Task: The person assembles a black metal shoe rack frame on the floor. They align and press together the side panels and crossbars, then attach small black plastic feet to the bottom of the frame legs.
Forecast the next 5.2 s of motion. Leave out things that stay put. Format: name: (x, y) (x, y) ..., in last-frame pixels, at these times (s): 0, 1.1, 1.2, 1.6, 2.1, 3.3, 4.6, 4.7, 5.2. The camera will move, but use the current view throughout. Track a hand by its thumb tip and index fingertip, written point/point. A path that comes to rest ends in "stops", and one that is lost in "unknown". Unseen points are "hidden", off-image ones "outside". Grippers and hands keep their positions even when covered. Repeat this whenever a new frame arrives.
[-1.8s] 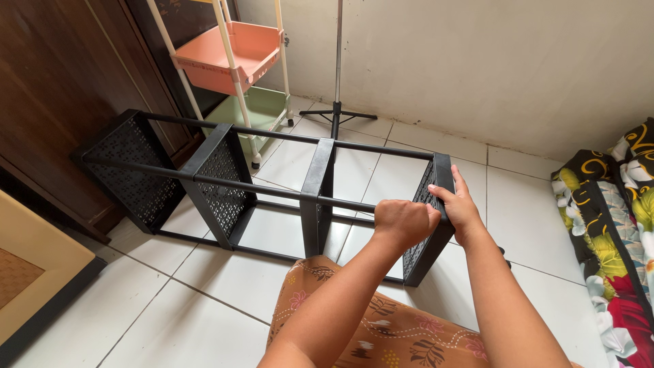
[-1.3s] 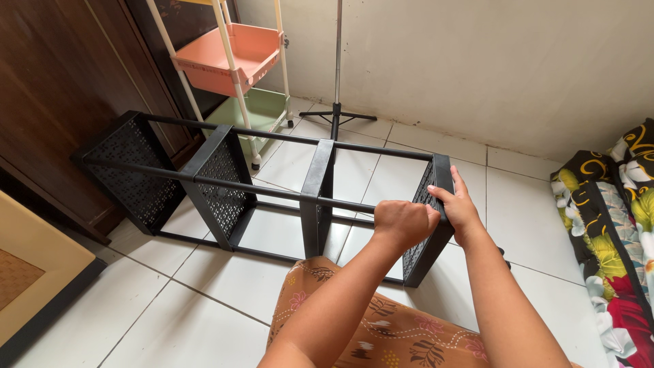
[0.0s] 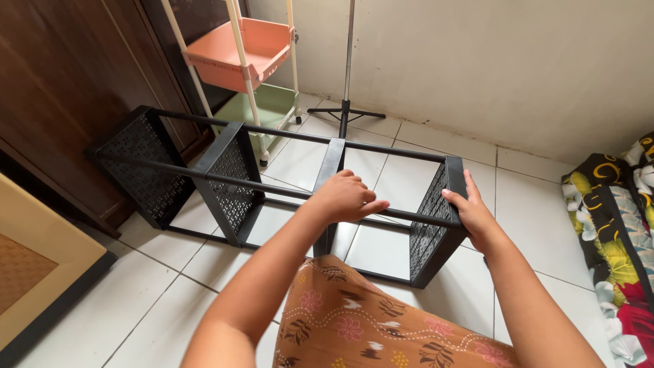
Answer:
black four-tier shoe rack frame: (288, 195) (290, 195) (289, 195) (288, 195) (285, 194) (293, 204) (309, 181) (309, 184) (311, 199)
left hand: (384, 204)/(367, 205) (333, 179)/(317, 154) (338, 180)/(319, 156) (355, 131)/(343, 133) (348, 136)/(345, 151) (347, 161)/(336, 164) (352, 186)/(336, 193) (352, 191)/(337, 197) (353, 217)/(335, 208)
right hand: (445, 192)/(467, 172) (448, 201)/(472, 178) (450, 201)/(472, 180) (441, 178)/(454, 173) (444, 181)/(447, 182) (481, 181)/(483, 189) (463, 199)/(471, 187) (462, 206)/(468, 196) (461, 205)/(468, 228)

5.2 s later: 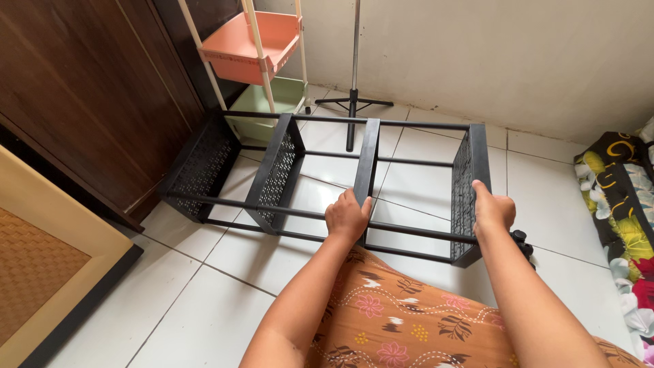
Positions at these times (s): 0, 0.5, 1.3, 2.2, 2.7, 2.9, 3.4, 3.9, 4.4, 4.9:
black four-tier shoe rack frame: (326, 184) (320, 171) (322, 177) (315, 184) (317, 189) (317, 189) (318, 181) stops
left hand: (368, 199)/(350, 192) (371, 206)/(346, 188) (388, 127)/(387, 116) (376, 146)/(363, 128) (380, 158)/(356, 150) (378, 157)/(356, 150) stops
right hand: (473, 182)/(481, 205) (498, 195)/(480, 221) (494, 209)/(477, 220) (487, 163)/(512, 152) (476, 171)/(504, 171) (481, 167)/(510, 167) (482, 165)/(506, 166) stops

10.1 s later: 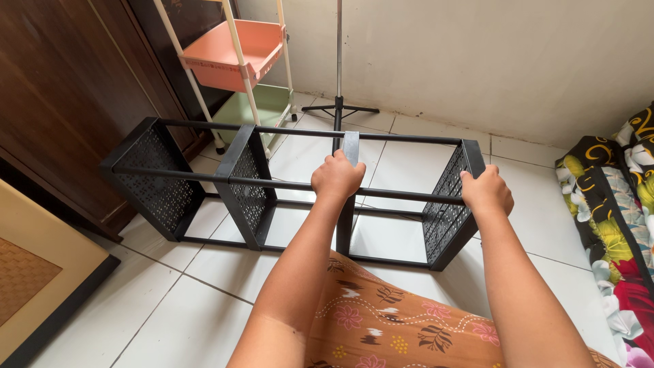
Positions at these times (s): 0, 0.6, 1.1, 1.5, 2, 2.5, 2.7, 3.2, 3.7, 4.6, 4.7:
left hand: (357, 166)/(338, 158) (357, 166)/(338, 158) (358, 166)/(339, 157) (358, 166)/(339, 155) (357, 165)/(339, 153) (350, 163)/(332, 154) (348, 161)/(331, 155) (353, 128)/(340, 119) (359, 124)/(348, 136) (367, 158)/(362, 144) (374, 169)/(369, 158)
right hand: (464, 175)/(485, 175) (464, 174)/(487, 175) (464, 175)/(486, 174) (464, 174)/(486, 175) (462, 176)/(488, 175) (453, 174)/(470, 174) (452, 175)/(471, 174) (452, 145)/(482, 134) (453, 138)/(457, 149) (404, 169)/(413, 165) (392, 177)/(400, 183)

